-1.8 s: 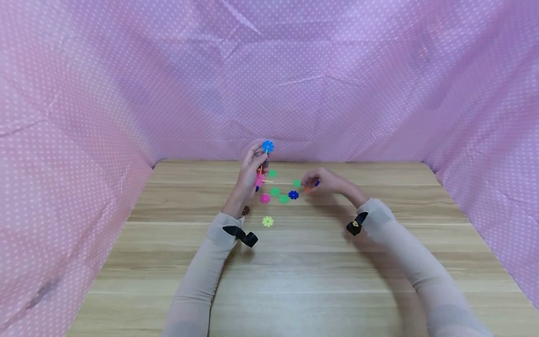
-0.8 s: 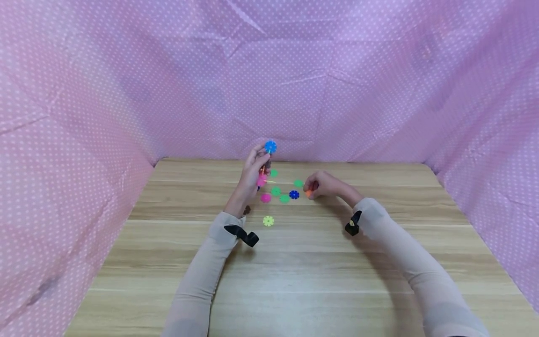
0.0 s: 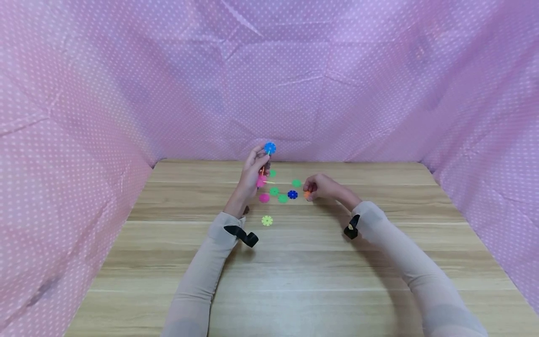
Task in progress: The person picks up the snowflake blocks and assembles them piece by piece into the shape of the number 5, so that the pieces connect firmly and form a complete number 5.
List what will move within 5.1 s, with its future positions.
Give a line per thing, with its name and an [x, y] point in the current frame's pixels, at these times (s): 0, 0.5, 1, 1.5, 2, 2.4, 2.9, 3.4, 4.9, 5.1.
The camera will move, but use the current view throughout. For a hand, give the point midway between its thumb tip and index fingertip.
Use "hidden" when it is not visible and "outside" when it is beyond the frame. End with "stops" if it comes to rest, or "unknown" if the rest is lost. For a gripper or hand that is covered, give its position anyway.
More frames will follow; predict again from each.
orange snowflake block: [307, 195] [307, 195] [301, 189] [283, 176] [277, 179] [276, 180] [274, 182] [275, 182] [284, 173] [283, 171]
left hand: [265, 150] [266, 151] [263, 149] [259, 147] [257, 146] [259, 146] [262, 146] [266, 146] [285, 171] [281, 169]
right hand: [305, 197] [305, 197] [298, 189] [280, 175] [275, 177] [273, 179] [271, 179] [273, 180] [283, 172] [284, 169]

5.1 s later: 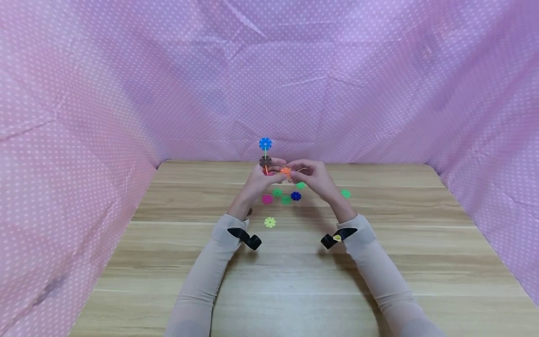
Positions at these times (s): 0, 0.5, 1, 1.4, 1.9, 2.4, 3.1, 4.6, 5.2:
multicolored snowflake block assembly: [266, 165] [258, 164] [260, 165] [259, 165] [255, 163] [255, 163] [257, 164] [264, 165] [266, 166]
dark blue snowflake block: [296, 196] [296, 196] [296, 196] [295, 197] [297, 199] [301, 200] [294, 176] stops
left hand: [284, 170] [278, 168] [277, 170] [276, 170] [272, 168] [272, 169] [274, 171] [279, 174] [280, 175]
right hand: [287, 170] [293, 179] [295, 194] [293, 197] [296, 201] [299, 199] [294, 175] stops

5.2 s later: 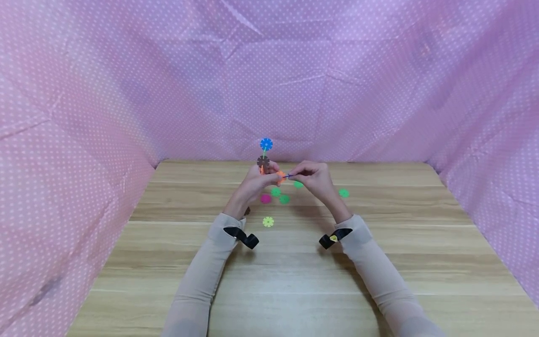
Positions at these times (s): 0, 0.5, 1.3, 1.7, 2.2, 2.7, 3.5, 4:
multicolored snowflake block assembly: [264, 165] [262, 161] [257, 161] [249, 160] stops
orange snowflake block: [281, 177] [282, 171] [276, 168] [270, 166] [271, 169] stops
dark blue snowflake block: [290, 175] [290, 170] [286, 168] [279, 167] [280, 171] stops
green snowflake block: [285, 199] [285, 199] [285, 199] [285, 199] [285, 199] [284, 200] [293, 186] [294, 169]
right hand: [289, 176] [290, 171] [287, 170] [290, 186] [284, 198] [283, 202] [291, 187] [293, 168]

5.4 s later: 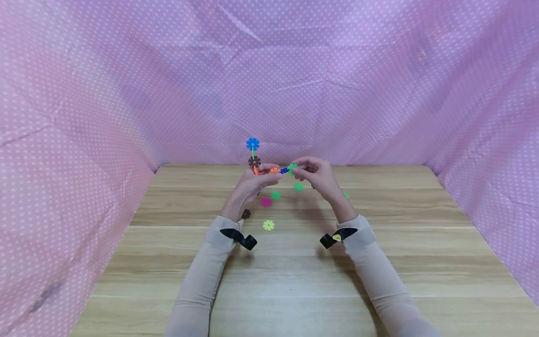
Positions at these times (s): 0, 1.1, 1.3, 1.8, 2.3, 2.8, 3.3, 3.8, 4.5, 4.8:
multicolored snowflake block assembly: [255, 165] [254, 163] [256, 159] [256, 160] [258, 153] [255, 151] [251, 151] [245, 150] stops
orange snowflake block: [275, 170] [274, 171] [274, 168] [275, 168] [274, 164] [269, 165] [266, 163] [260, 161] stops
dark blue snowflake block: [284, 170] [283, 173] [282, 170] [283, 169] [282, 168] [277, 167] [274, 165] stops
green snowflake block: [292, 168] [290, 171] [291, 168] [292, 167] [290, 167] [286, 170] [283, 168] stops
left hand: [278, 173] [276, 170] [274, 167] [277, 171] [276, 167] [277, 168] [273, 165] [267, 163] stops
right hand: [292, 168] [289, 170] [290, 168] [291, 167] [289, 167] [286, 168] [285, 170] [276, 199] [267, 224] [265, 228]

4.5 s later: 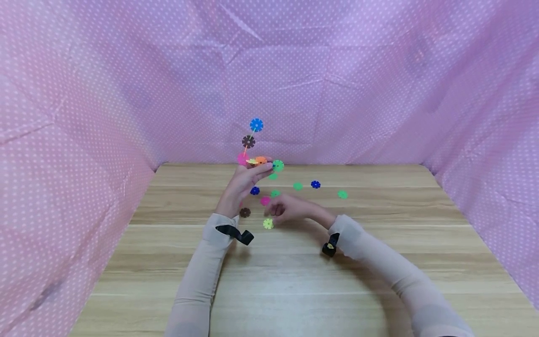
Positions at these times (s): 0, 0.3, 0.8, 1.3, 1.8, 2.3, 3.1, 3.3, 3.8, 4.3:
multicolored snowflake block assembly: [246, 150] [246, 150] [247, 151] [248, 150] [250, 150] [255, 152] [274, 143] [278, 145] stops
green snowflake block: [278, 166] [278, 166] [279, 166] [279, 167] [280, 169] [282, 174] [271, 174] stops
yellow snowflake block: [269, 224] [268, 223] [274, 221] [284, 188] [292, 170] [290, 169] [280, 174] stops
right hand: [267, 221] [265, 225] [273, 220] [283, 188] [292, 169] [292, 168] [281, 174] stops

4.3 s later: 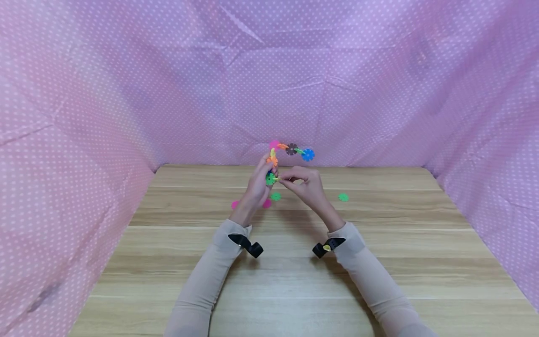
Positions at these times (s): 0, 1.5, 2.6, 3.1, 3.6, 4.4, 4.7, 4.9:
green snowflake block: [344, 197] [344, 197] [344, 197] [342, 197] [342, 197] [325, 194] [305, 185] [292, 181]
right hand: [279, 180] [293, 167] [332, 188] [341, 195] [342, 197] [326, 191] [305, 182] [294, 178]

